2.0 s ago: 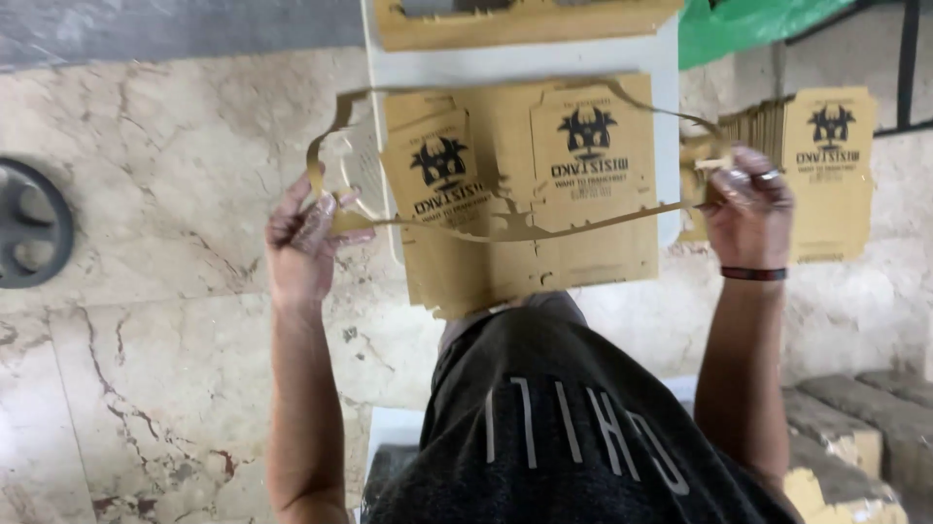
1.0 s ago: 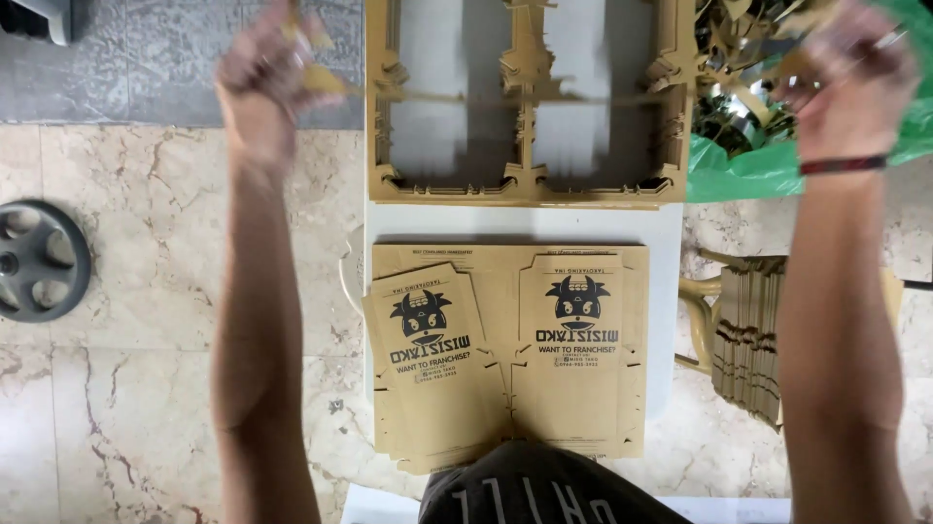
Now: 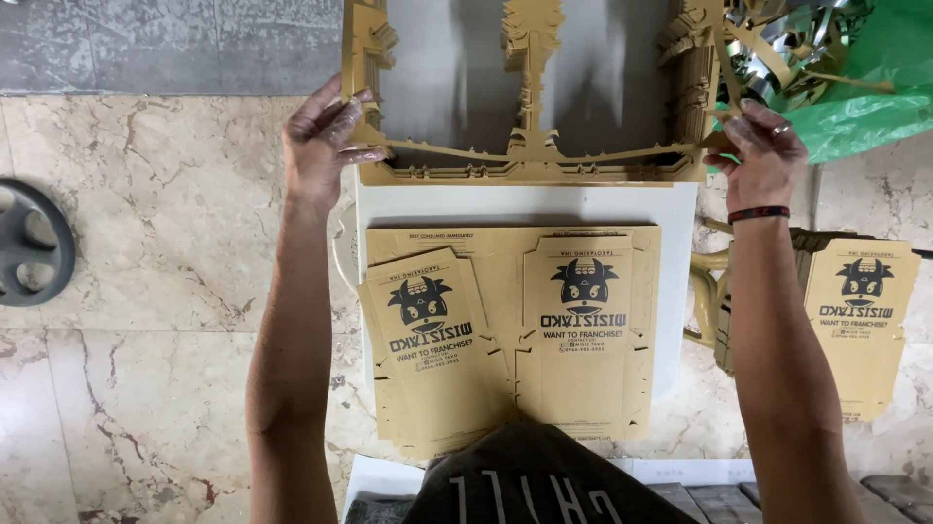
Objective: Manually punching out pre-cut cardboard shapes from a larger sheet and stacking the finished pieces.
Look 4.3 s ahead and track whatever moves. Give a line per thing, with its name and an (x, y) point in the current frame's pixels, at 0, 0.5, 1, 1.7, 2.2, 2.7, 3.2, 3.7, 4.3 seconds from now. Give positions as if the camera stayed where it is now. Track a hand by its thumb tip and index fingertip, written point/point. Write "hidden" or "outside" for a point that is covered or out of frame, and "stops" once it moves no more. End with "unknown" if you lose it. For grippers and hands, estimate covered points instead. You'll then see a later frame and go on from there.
thin cardboard cutout frame: (532, 73) (533, 82) (549, 65) (513, 357) (506, 332) stops
left hand: (353, 117)/(342, 75) (362, 110)/(348, 76) (513, 55)/(544, 20) (354, 452)/(345, 427) (368, 393)/(359, 362) (434, 198)/(435, 172) (418, 188)/(431, 173) (428, 183)/(436, 177) (432, 172)/(428, 168)
right hand: (730, 125)/(745, 108) (733, 109)/(733, 99) outside (652, 463)/(658, 455) (637, 421)/(654, 413) (614, 209)/(621, 189) (603, 180)/(599, 172) (605, 174)/(608, 173) (587, 184)/(602, 151)

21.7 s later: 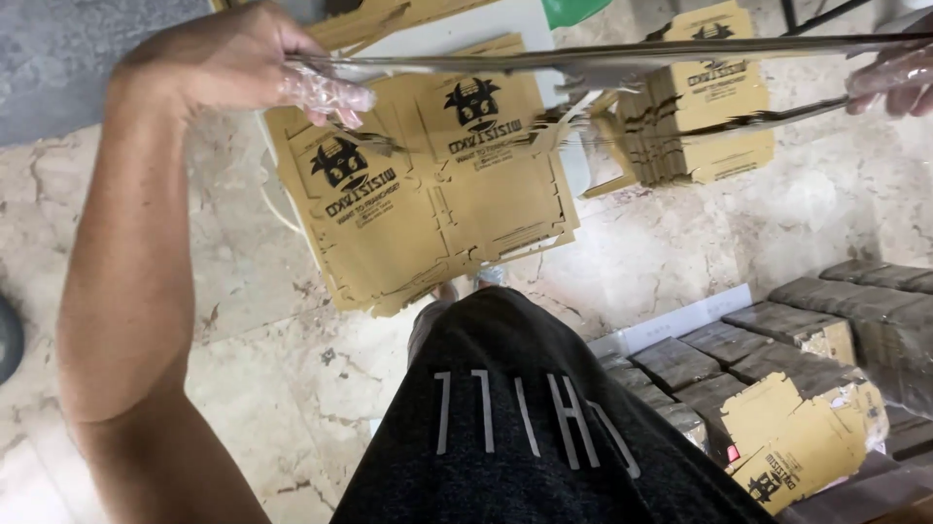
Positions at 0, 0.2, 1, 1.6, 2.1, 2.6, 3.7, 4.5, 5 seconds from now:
bunch of cardboard cutout frames: (583, 90) (537, 97) (436, 184) (440, 184) (429, 177) stops
left hand: (341, 123)/(344, 98) (324, 112)/(308, 122) (378, 299)/(359, 298) (401, 315)/(382, 280) (339, 234)/(324, 222) (287, 78)/(294, 73) outside outside unknown

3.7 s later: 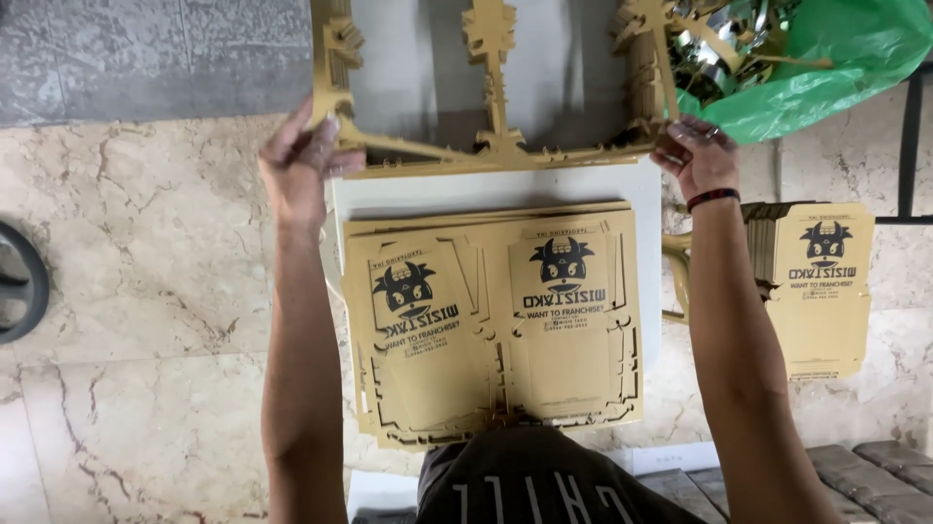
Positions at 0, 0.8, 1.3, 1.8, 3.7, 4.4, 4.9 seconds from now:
thin cardboard cutout frame: (494, 73) (491, 60) hidden hidden (482, 19) (485, 66) (486, 83)
left hand: (327, 126)/(314, 95) (279, 54)/(259, 11) unknown
right hand: (671, 126)/(681, 121) (716, 49)/(728, 32) unknown

